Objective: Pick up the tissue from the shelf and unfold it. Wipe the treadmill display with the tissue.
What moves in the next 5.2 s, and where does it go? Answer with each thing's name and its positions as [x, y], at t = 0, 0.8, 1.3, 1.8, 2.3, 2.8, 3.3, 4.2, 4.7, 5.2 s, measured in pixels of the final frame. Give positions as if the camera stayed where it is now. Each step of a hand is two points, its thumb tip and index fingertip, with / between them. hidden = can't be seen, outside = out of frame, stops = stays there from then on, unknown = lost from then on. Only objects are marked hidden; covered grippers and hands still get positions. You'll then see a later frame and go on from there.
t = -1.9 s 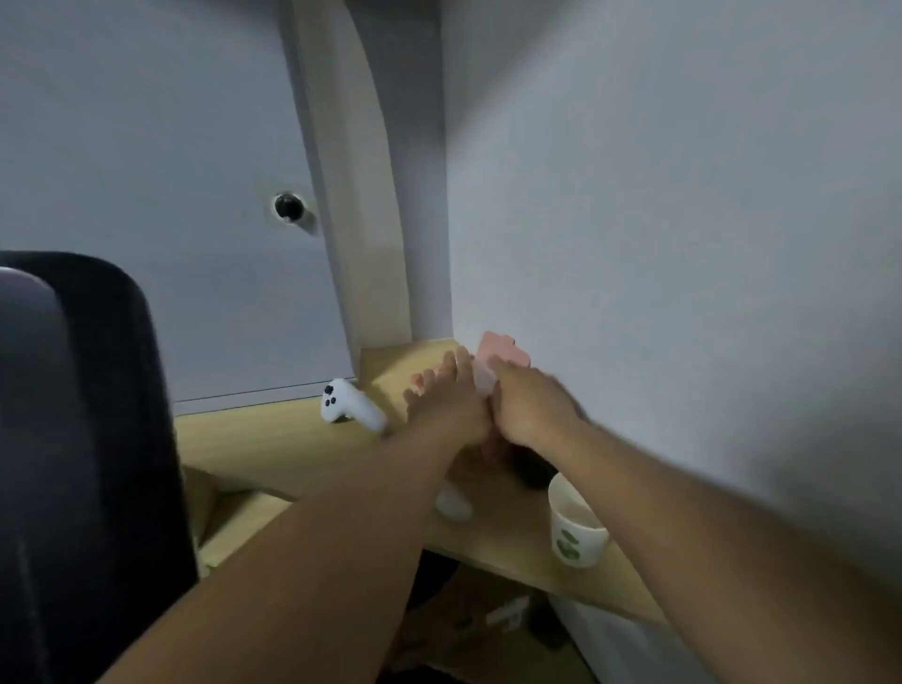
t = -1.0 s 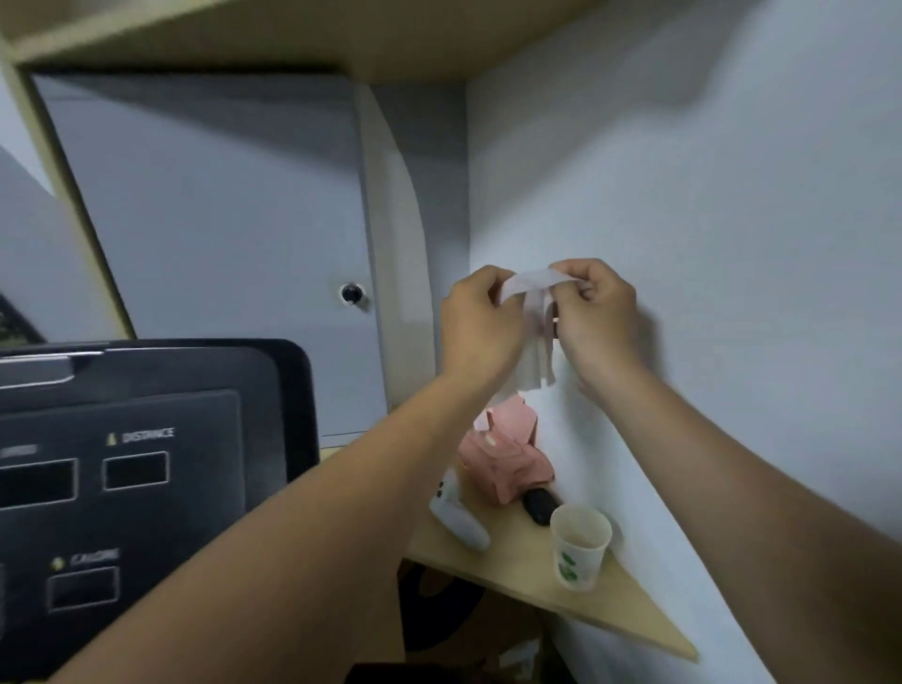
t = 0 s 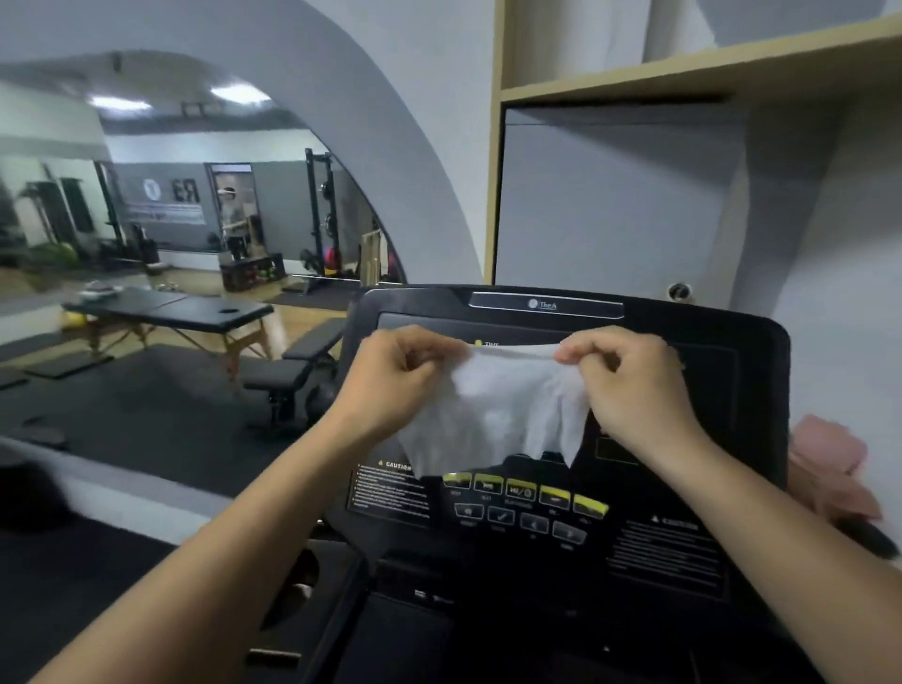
white tissue: [500, 405] [442, 335] [405, 383] [370, 341] [360, 465] [358, 357] [344, 431] [363, 477] [364, 469] [355, 370]
left hand: [439, 361]/[471, 347] [441, 392]/[446, 343] [411, 439]/[391, 391] [385, 377]/[352, 343] [393, 518]/[367, 462] [374, 428]/[333, 390] [381, 471]/[340, 423] [355, 454]/[359, 429] [340, 449]/[340, 454] [363, 512]/[351, 480]
right hand: [593, 355]/[554, 359] [450, 375]/[442, 321] [418, 418]/[405, 372] [387, 358]/[377, 315] [395, 486]/[368, 447] [352, 402]/[342, 364] [369, 441]/[350, 400] [372, 434]/[361, 431] [375, 431]/[372, 436] [378, 396]/[363, 379]

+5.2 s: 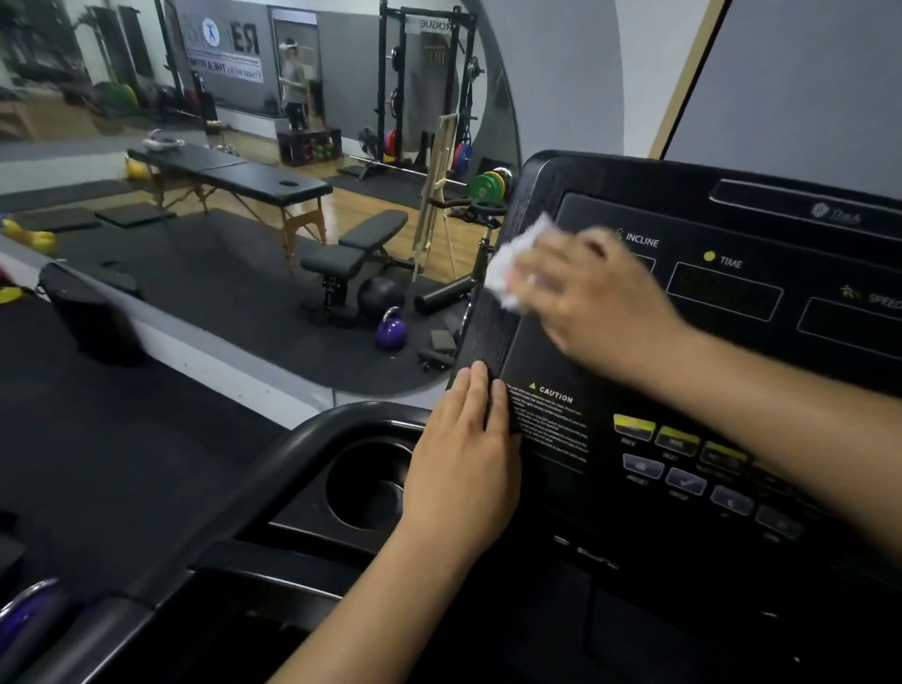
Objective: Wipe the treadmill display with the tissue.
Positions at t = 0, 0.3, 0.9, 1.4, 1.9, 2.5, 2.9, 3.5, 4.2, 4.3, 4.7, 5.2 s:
white tissue: [521, 264] [493, 331] [507, 334] [557, 239] [558, 240] [528, 245] [570, 161] [601, 207] [610, 276] [632, 228] [672, 207] [721, 219]
left hand: [509, 440]/[486, 397] [505, 448]/[488, 404] [500, 433]/[489, 400] [497, 424]/[482, 436] [465, 413]/[492, 360] [451, 415]/[475, 372] [493, 369]/[496, 316] [552, 326]/[529, 292] [580, 332]/[585, 277] [565, 329]/[569, 267] [587, 323]/[591, 263] [591, 324]/[595, 258]
right hand: [547, 303]/[522, 278] [521, 374]/[487, 340] [536, 381]/[496, 345] [580, 288]/[545, 241] [558, 302]/[536, 239] [531, 290]/[511, 243] [575, 202]/[578, 146] [591, 255]/[598, 201] [597, 325]/[598, 266] [648, 257]/[656, 199] [662, 256]/[688, 192] [726, 256]/[761, 193]

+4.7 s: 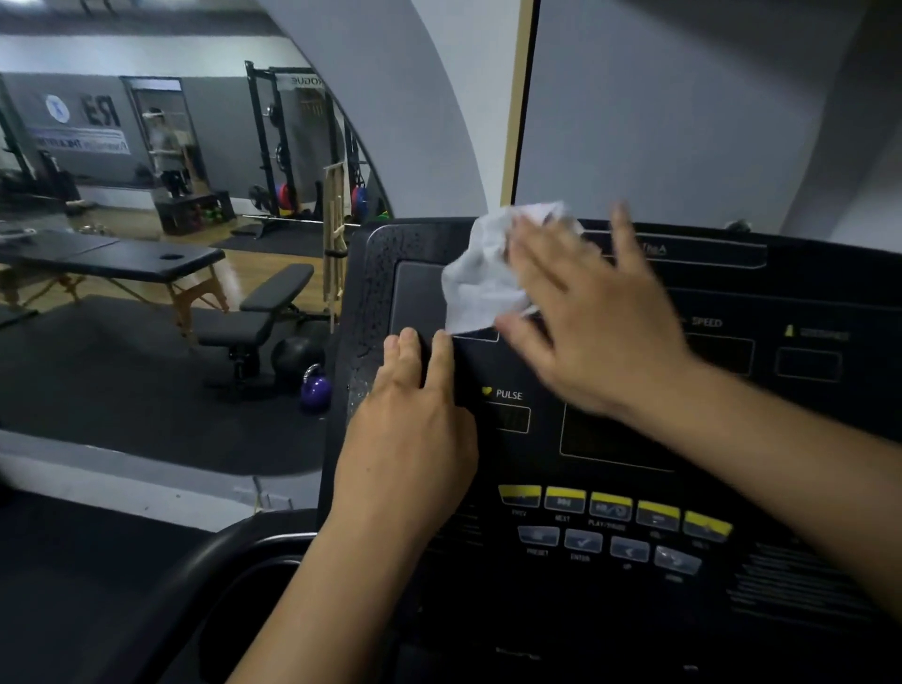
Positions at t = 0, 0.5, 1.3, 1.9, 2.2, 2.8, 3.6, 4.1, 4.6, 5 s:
white tissue: [499, 265] [546, 269] [564, 350] [606, 334] [622, 322] [686, 312] [722, 354] [854, 290] [893, 334] outside
left hand: [443, 401]/[437, 332] [449, 400]/[440, 326] [545, 412]/[523, 347] [575, 426]/[555, 376] [567, 426]/[555, 364] [592, 430]/[596, 341] [593, 432]/[587, 347] [856, 447]/[836, 340] [859, 426]/[821, 345] [899, 401]/[882, 316]
right hand: [498, 318]/[513, 246] [557, 307]/[577, 238] [581, 402]/[581, 325] [627, 379]/[625, 310] [648, 362]/[649, 293] [706, 348]/[717, 277] [744, 416]/[753, 339] [811, 404]/[813, 324] outside outside/[900, 333]

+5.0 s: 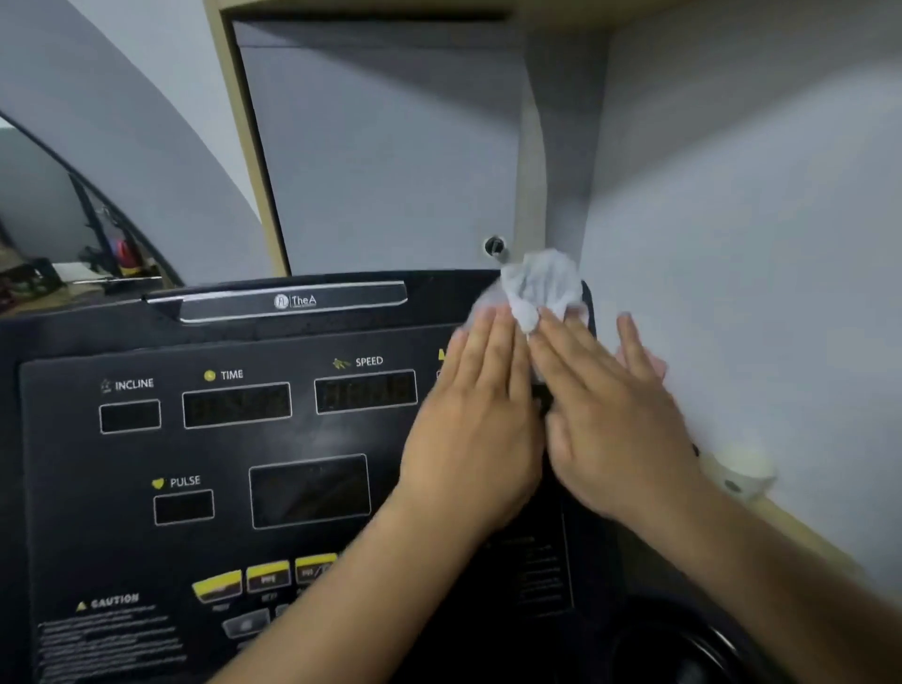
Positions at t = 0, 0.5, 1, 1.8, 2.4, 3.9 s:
white tissue: [533, 296] [500, 333] [426, 356] [297, 340] [191, 362] [10, 407]
left hand: [530, 394]/[512, 321] [497, 438]/[475, 364] [417, 447]/[400, 375] [296, 409]/[294, 350] [193, 432]/[166, 357] [17, 467]/outside
right hand: [558, 402]/[536, 331] [515, 451]/[506, 374] [436, 481]/[429, 410] [340, 417]/[340, 353] [226, 450]/[226, 368] [48, 500]/[53, 410]

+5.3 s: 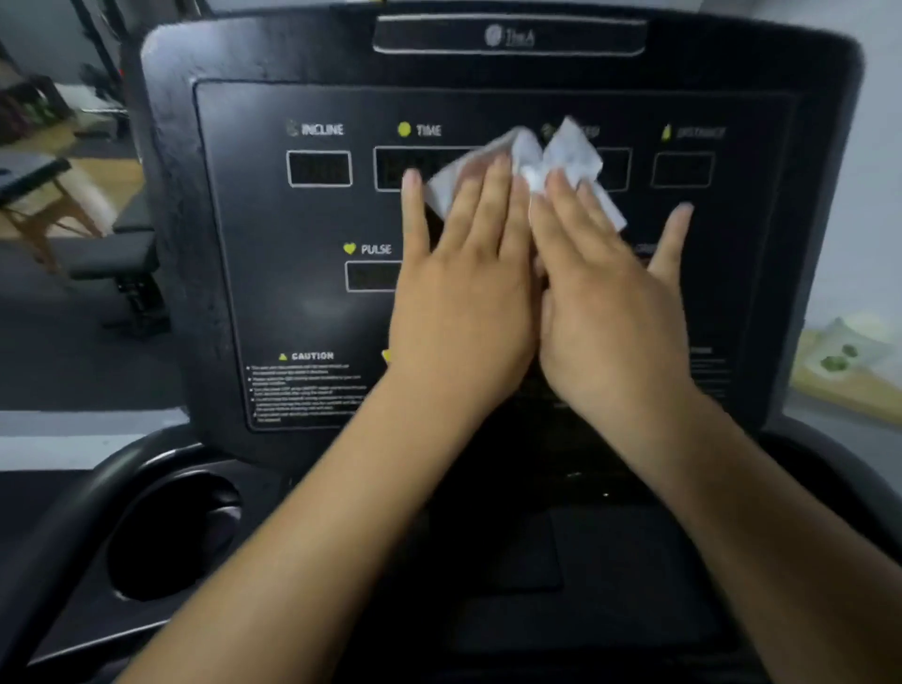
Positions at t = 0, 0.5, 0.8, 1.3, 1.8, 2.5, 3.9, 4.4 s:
white tissue: [528, 172] [634, 179] [704, 142] [775, 242] [716, 235] [451, 229] [284, 345] [407, 274]
left hand: [525, 254]/[505, 174] [632, 261]/[617, 178] [700, 220]/[678, 145] [762, 327]/[753, 252] [705, 305]/[683, 239] [436, 304]/[414, 240] [290, 421]/[275, 350] [400, 341]/[392, 273]
right hand: [549, 281]/[544, 185] [626, 294]/[641, 195] [699, 261]/[713, 155] [767, 348]/[776, 263] [694, 329]/[717, 253] [458, 310]/[464, 241] [315, 436]/[306, 360] [425, 370]/[427, 291]

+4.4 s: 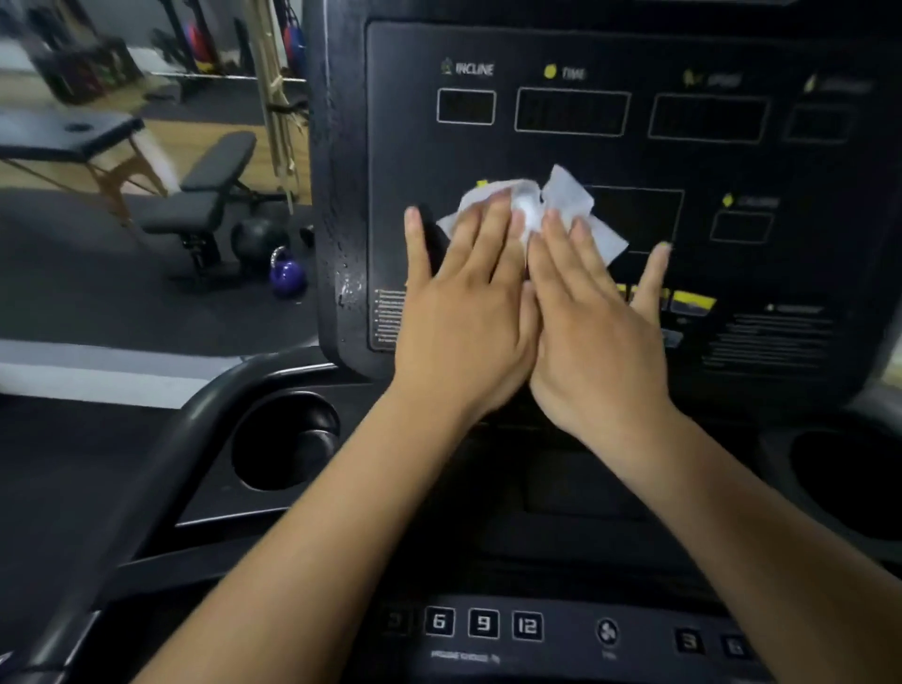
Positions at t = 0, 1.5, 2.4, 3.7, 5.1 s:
white tissue: [531, 214] [876, 266] [575, 322] [408, 358] [700, 383]
left hand: [523, 274]/[513, 215] [854, 355]/[847, 271] [564, 403]/[555, 333] [413, 436]/[405, 369] [708, 471]/[688, 390]
right hand: [538, 305]/[543, 233] [864, 353]/[868, 280] [565, 412]/[572, 342] [412, 435]/[419, 381] [695, 455]/[689, 403]

